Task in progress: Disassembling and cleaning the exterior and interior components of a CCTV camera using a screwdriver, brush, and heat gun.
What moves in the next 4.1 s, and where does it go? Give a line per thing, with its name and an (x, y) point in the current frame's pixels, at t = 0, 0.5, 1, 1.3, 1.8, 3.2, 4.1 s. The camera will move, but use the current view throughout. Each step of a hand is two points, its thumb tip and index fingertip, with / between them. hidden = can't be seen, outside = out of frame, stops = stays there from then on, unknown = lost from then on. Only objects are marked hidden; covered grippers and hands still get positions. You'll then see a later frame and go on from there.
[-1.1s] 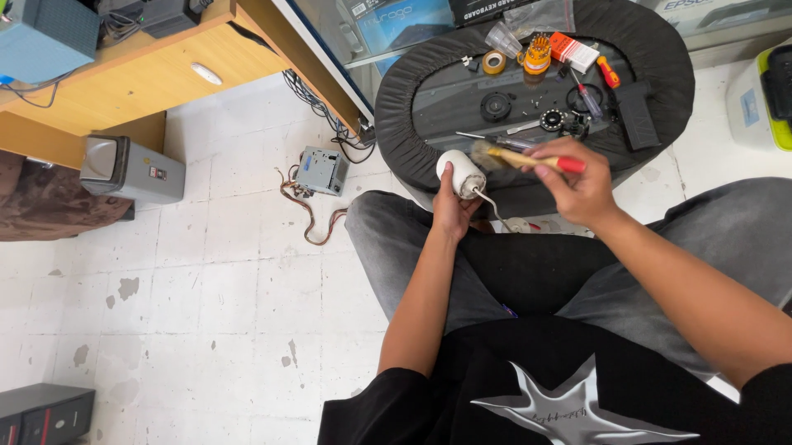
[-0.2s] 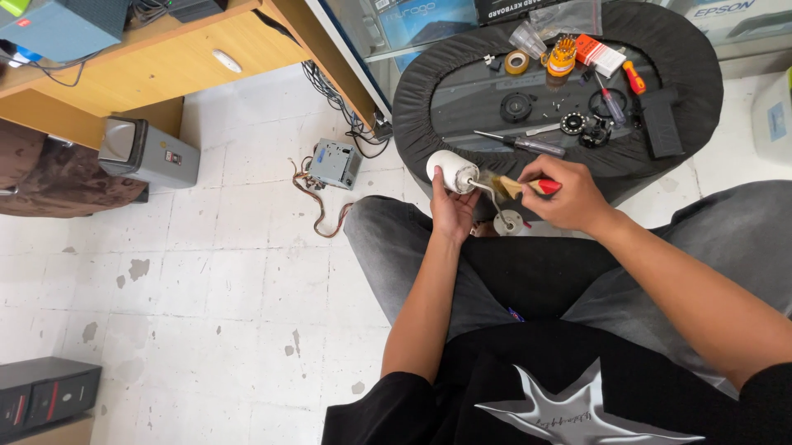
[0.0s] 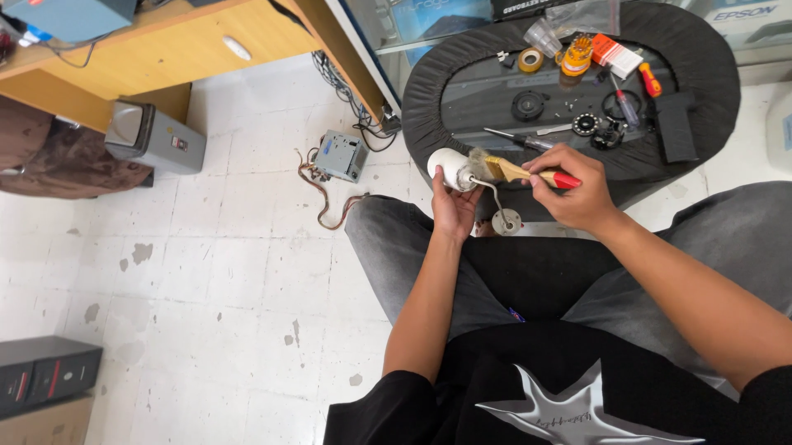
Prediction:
white CCTV camera housing: (452, 169) (429, 177) stops
wooden paintbrush with red tip: (522, 173) (493, 180) (476, 184) (475, 181) (471, 175) (476, 172) (474, 180)
left hand: (434, 165)/(458, 172) (411, 179)/(441, 177) (417, 167)/(435, 173) (411, 176)/(424, 187) (413, 179)/(428, 181) (407, 175)/(424, 189) (411, 181)/(439, 174)
right hand: (527, 175)/(529, 175) (496, 177)/(493, 176) (479, 188)/(475, 186) (479, 186)/(473, 185) (476, 182)/(476, 179) (481, 176)/(480, 173) (479, 188)/(476, 185)

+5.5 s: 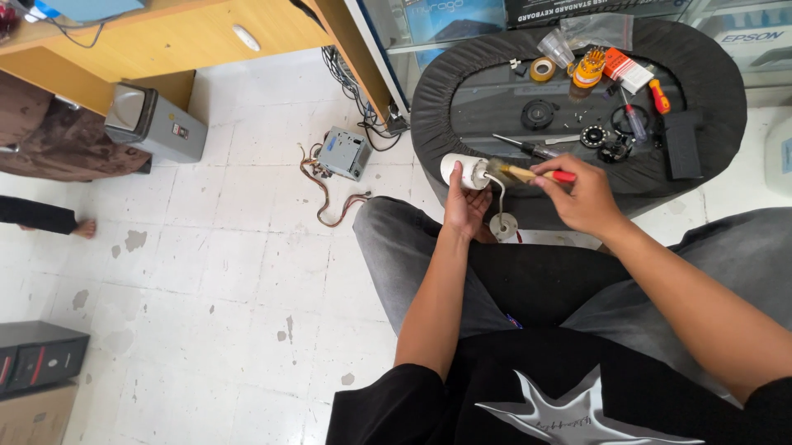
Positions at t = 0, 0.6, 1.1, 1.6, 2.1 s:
white CCTV camera housing: (464, 171) (453, 174) (445, 177) (452, 172) (451, 174)
wooden paintbrush with red tip: (531, 174) (521, 174) (507, 175) (505, 176) (506, 183)
left hand: (457, 162)/(479, 181) (445, 162)/(470, 179) (420, 175)/(453, 174) (432, 166)/(461, 177) (437, 170)/(459, 175)
right hand: (535, 178)/(536, 173) (523, 180)/(525, 174) (511, 185)/(513, 179) (508, 190)/(512, 187) (510, 191)/(513, 189)

